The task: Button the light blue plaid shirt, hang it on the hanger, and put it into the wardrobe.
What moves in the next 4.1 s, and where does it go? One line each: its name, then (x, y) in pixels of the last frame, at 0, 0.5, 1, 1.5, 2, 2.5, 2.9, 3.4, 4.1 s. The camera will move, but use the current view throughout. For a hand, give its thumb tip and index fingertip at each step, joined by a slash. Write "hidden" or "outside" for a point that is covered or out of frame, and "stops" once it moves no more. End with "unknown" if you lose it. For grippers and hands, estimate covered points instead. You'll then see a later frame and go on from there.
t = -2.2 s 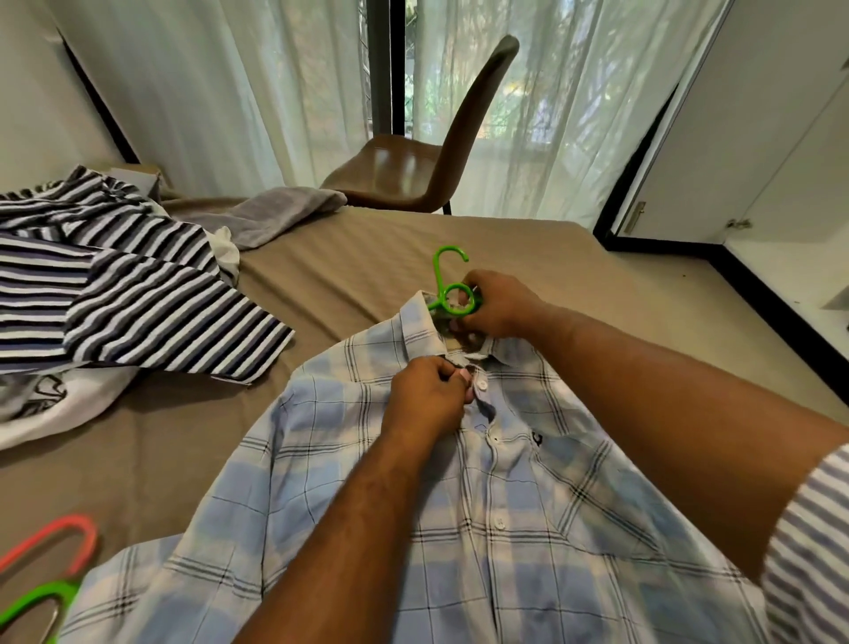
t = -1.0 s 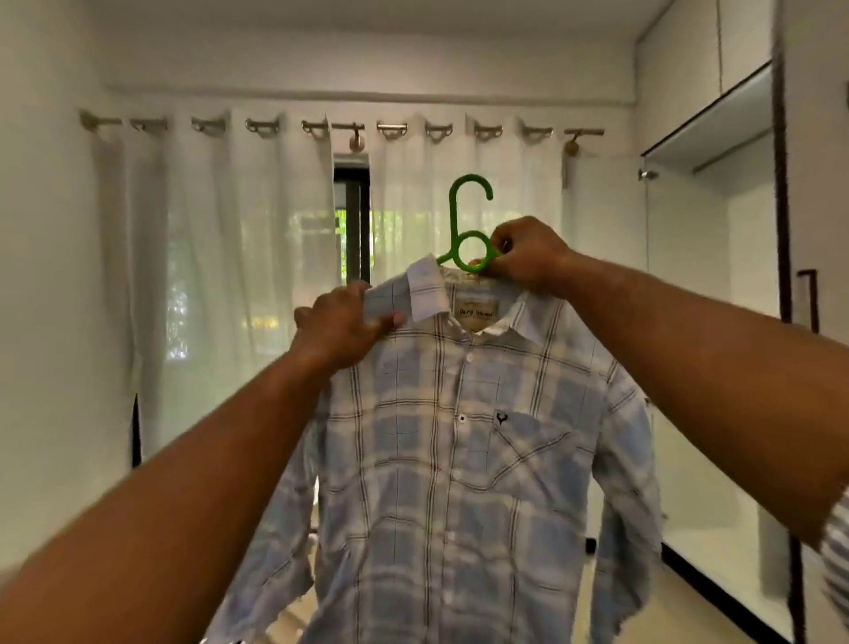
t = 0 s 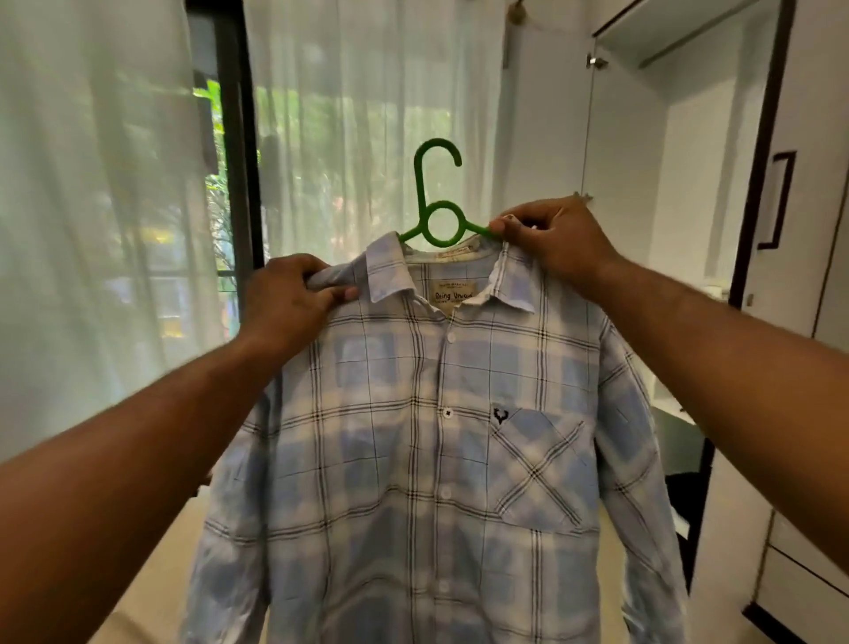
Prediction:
light blue plaid shirt: (438, 465) (540, 376) (592, 301) (595, 309) (603, 309) (566, 299) (563, 277) (621, 242) (815, 152)
green plastic hanger: (442, 222) (576, 200) (637, 120) (638, 109) (628, 109) (569, 144) (555, 156) (614, 135) (716, 84)
left hand: (359, 287)/(339, 278) (533, 219)/(524, 237) (582, 121)/(580, 130) (605, 101)/(605, 107) (643, 61)/(644, 80) (575, 106)/(577, 122) (555, 127)/(558, 138) (612, 114)/(616, 125) (703, 72)/(705, 77)
right hand: (490, 222)/(491, 225) (623, 185)/(622, 192) (692, 79)/(665, 112) (718, 115)/(712, 115) (714, 114)/(712, 117) (655, 146)/(656, 151) (611, 146)/(607, 152) (659, 120)/(654, 127) (745, 44)/(754, 56)

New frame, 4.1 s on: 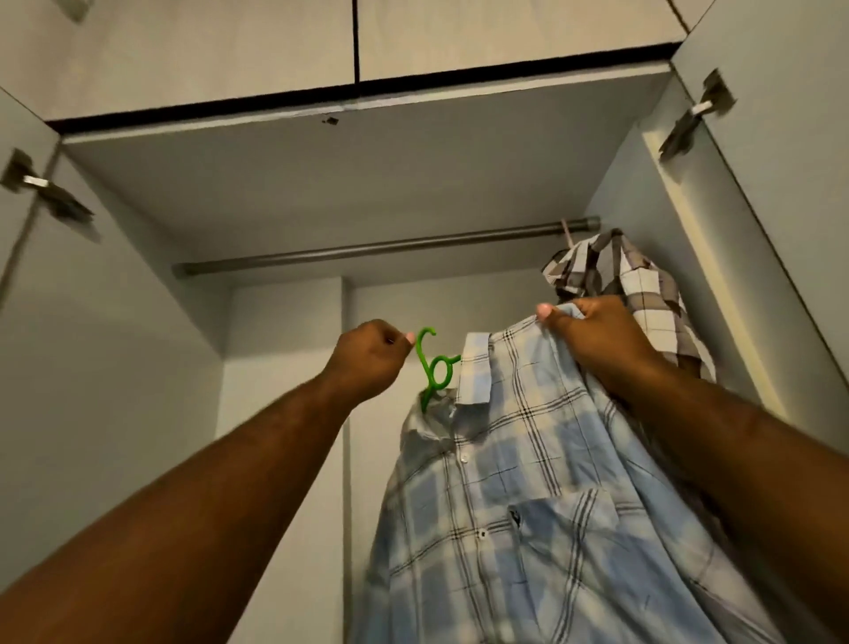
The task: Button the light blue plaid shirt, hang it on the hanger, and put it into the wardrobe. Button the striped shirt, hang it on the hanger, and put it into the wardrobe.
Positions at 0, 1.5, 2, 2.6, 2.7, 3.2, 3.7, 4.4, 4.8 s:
light blue plaid shirt: (517, 518) (584, 385) (592, 446) (592, 446) (592, 446) hidden hidden hidden hidden
green plastic hanger: (438, 370) (514, 257) (489, 275) hidden hidden hidden hidden hidden hidden
left hand: (414, 330)/(403, 343) (475, 349)/(466, 338) (441, 364)/(431, 343) outside outside unknown
right hand: (539, 302)/(549, 336) (560, 215)/(575, 225) (511, 255)/(518, 221) outside outside unknown

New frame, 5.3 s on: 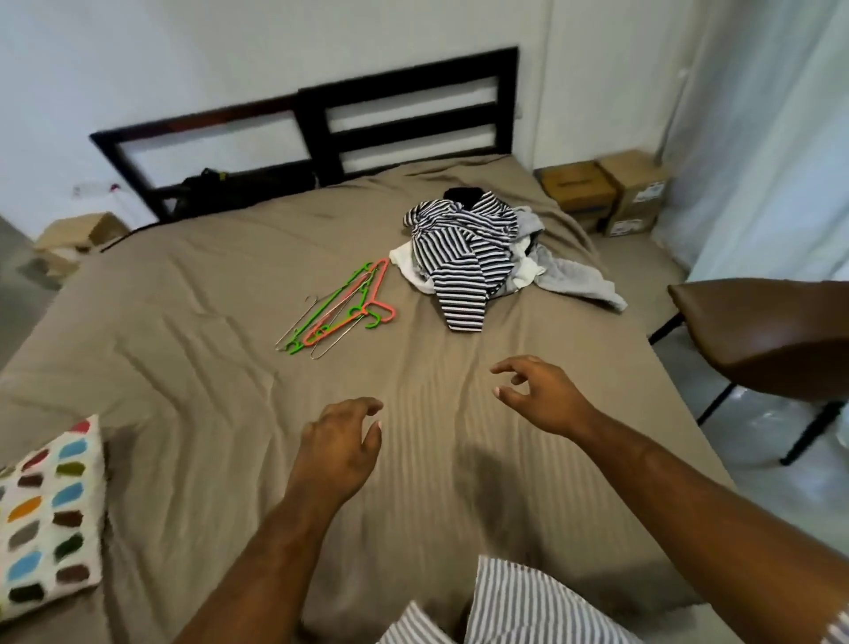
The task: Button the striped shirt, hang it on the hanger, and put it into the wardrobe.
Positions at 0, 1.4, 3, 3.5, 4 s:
black and white striped shirt: (462, 250) (462, 250) (439, 243) (429, 281) (472, 389)
left hand: (376, 424)/(377, 407) (501, 289)/(504, 283) (458, 252)/(461, 256) (446, 280)/(458, 291) (457, 344)/(463, 340)
right hand: (496, 391)/(491, 372) (565, 371)/(587, 348) (434, 344)/(448, 331) (424, 324)/(452, 317) (492, 459)/(495, 451)

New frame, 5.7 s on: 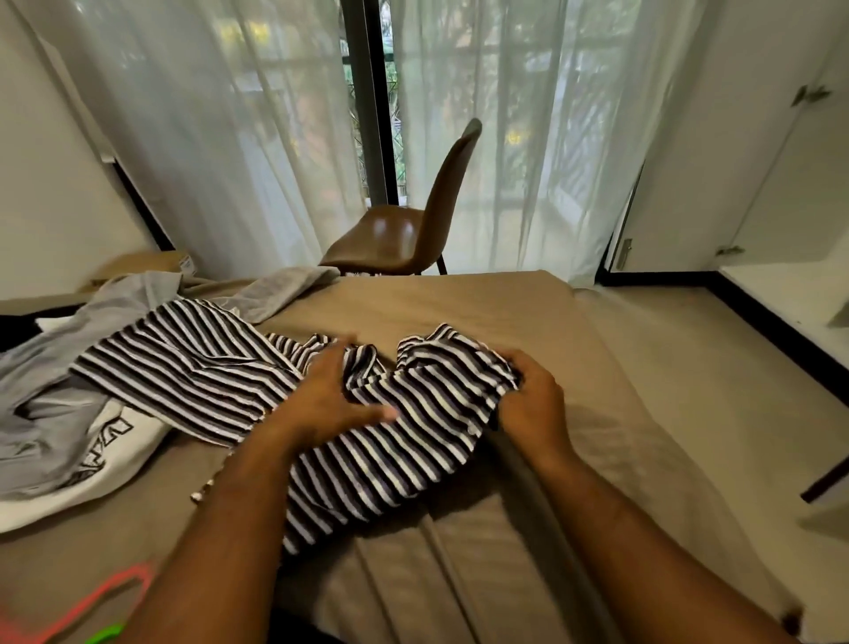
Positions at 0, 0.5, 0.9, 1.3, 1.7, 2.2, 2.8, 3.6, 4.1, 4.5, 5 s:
black and white striped shirt: (365, 425) (378, 344) (434, 350) (452, 316) (436, 408) (439, 407) (429, 414) (467, 422) (450, 409) (485, 420) (478, 402)
left hand: (392, 419)/(348, 342) (372, 317)/(400, 311) (302, 256)/(369, 245) unknown
right hand: (500, 386)/(483, 359) (457, 404)/(476, 334) (525, 259)/(510, 274) outside/(560, 35) (478, 254)/(491, 241) (534, 369)/(564, 373) (558, 387)/(592, 412) (506, 353)/(488, 366) (437, 394)/(421, 402) (571, 365)/(561, 366) (551, 364)/(545, 349)

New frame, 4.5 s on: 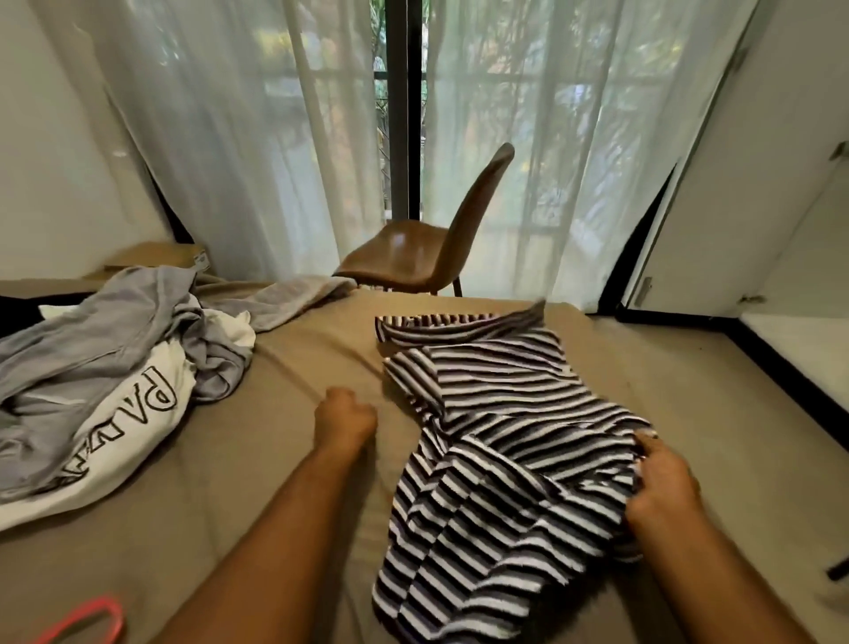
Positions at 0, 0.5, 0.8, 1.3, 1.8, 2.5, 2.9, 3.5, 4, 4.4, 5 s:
black and white striped shirt: (504, 465) (498, 444) (395, 423) (423, 425) (427, 429) (443, 468) (393, 415) (365, 465) (385, 458) (418, 436) (428, 459)
left hand: (367, 410)/(357, 400) (400, 294)/(397, 314) (190, 244)/(148, 254) (532, 579)/(519, 512) (495, 550)/(503, 527) (490, 333)/(482, 335) (484, 376)/(475, 342) (283, 387)/(288, 381) (321, 340)/(326, 349) (389, 342)/(404, 339) (464, 363)/(441, 386)
right hand: (606, 415)/(593, 414) (586, 413)/(578, 394) (396, 414)/(391, 374) (620, 460)/(629, 488) (618, 421)/(615, 413) (469, 528)/(447, 506) (442, 559)/(419, 543) (437, 539)/(416, 507) (429, 353)/(429, 360) (591, 292)/(577, 288) (517, 471)/(532, 450)

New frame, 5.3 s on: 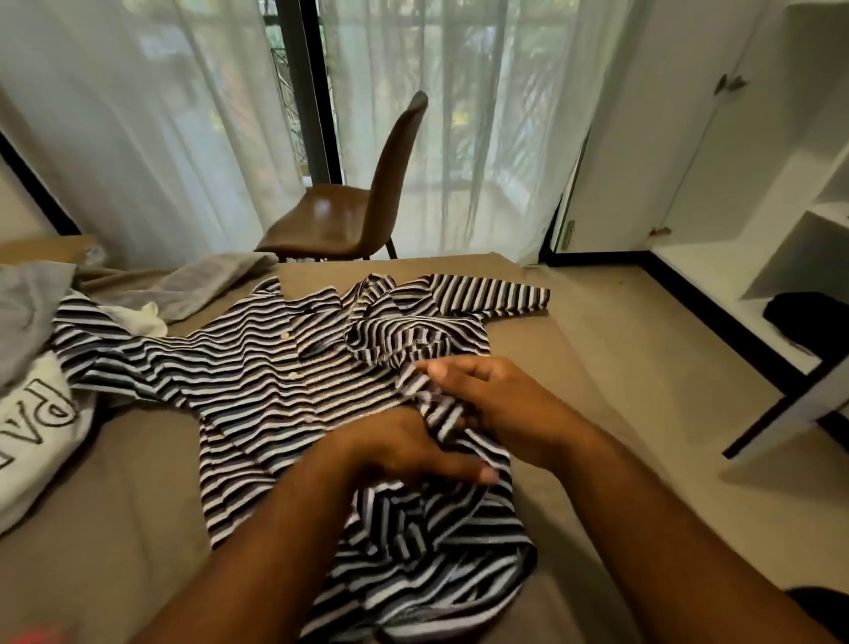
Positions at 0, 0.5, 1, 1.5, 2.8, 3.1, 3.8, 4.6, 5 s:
black and white striped shirt: (352, 405) (363, 425) (404, 441) (373, 434) (418, 441) (409, 432) (420, 452) (415, 451) (430, 452)
left hand: (479, 471)/(484, 430) (455, 443)/(475, 421) (564, 606)/(524, 584) (378, 575)/(359, 535) (392, 475)/(409, 480) (514, 504)/(487, 434) (391, 535)/(400, 553) (462, 567)/(432, 538) (451, 502)/(439, 502)
right hand: (431, 370)/(413, 372) (480, 532)/(486, 411) (606, 564)/(598, 496) (441, 544)/(437, 545) (521, 498)/(515, 489) (530, 459)/(518, 453) (501, 538)/(467, 518) (458, 502)/(470, 506) (489, 491)/(502, 502)

